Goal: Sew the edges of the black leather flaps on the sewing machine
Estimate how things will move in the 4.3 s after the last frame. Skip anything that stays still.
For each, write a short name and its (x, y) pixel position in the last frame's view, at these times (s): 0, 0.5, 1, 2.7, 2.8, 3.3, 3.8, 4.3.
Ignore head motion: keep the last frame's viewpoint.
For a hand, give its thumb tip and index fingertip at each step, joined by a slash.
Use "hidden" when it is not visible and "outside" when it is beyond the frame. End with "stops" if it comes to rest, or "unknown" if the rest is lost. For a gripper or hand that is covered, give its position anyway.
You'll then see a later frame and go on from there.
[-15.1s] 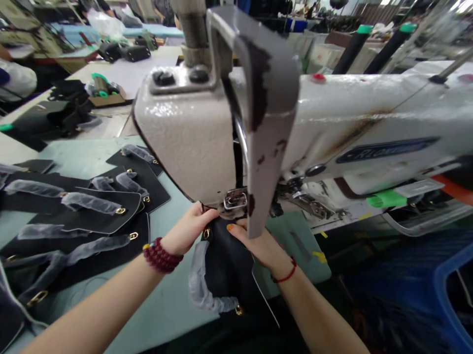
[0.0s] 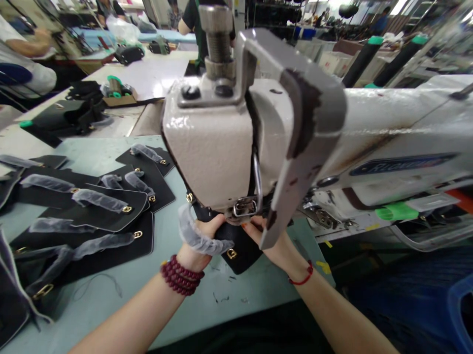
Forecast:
black leather flap with plastic-wrapped handle: (225, 234) (222, 230) (220, 225) (212, 221) (211, 221) (211, 221) (204, 214) (199, 212)
left hand: (237, 229)/(231, 207) (217, 211)/(218, 199) (214, 201)/(214, 204) unknown
right hand: (244, 223)/(241, 233) (238, 225)/(233, 234) (236, 229)/(236, 245) (236, 257)/(236, 269) (235, 253)/(236, 271) (237, 247)/(238, 265) (235, 229)/(232, 244) (227, 232)/(223, 246)

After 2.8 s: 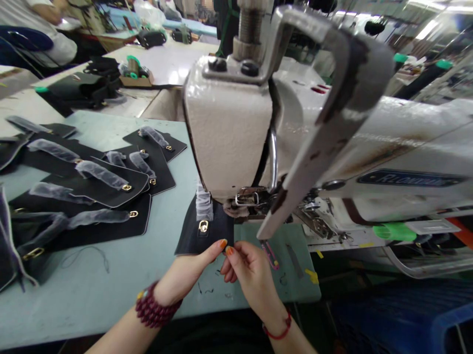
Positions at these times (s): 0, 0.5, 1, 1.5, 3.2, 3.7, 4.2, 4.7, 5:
black leather flap with plastic-wrapped handle: (208, 211) (207, 212) (201, 203) (197, 200) hidden (193, 211) (189, 216) (185, 235) (184, 236)
left hand: (223, 239)/(219, 255) (225, 239)/(219, 251) (224, 220)/(223, 233) (226, 208)/(220, 222) unknown
right hand: (227, 246)/(225, 264) (230, 240)/(228, 259) (230, 222)/(225, 237) (222, 224)/(216, 238) (232, 243)/(230, 262) (229, 221)/(218, 236) (221, 217)/(219, 237) (226, 218)/(230, 236) (229, 219)/(232, 237)

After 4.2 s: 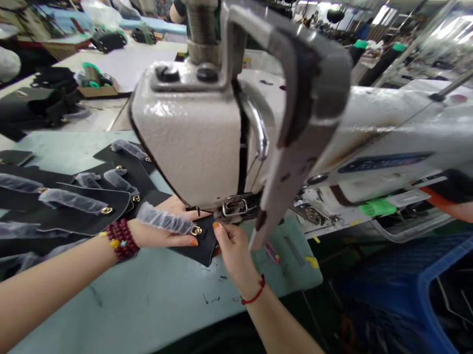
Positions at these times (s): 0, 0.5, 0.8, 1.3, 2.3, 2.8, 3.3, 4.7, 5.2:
black leather flap with plastic-wrapped handle: (181, 229) (180, 250) (180, 252) (176, 246) (175, 237) (175, 234) (176, 228) (169, 239) (167, 237)
right hand: (215, 224)/(216, 244) (221, 224)/(228, 242) (224, 224)/(230, 242) (226, 224)/(227, 241) (228, 232)/(224, 253) (226, 226)/(225, 254) (225, 217)/(223, 246) (227, 222)/(226, 244) (221, 233)/(218, 250)

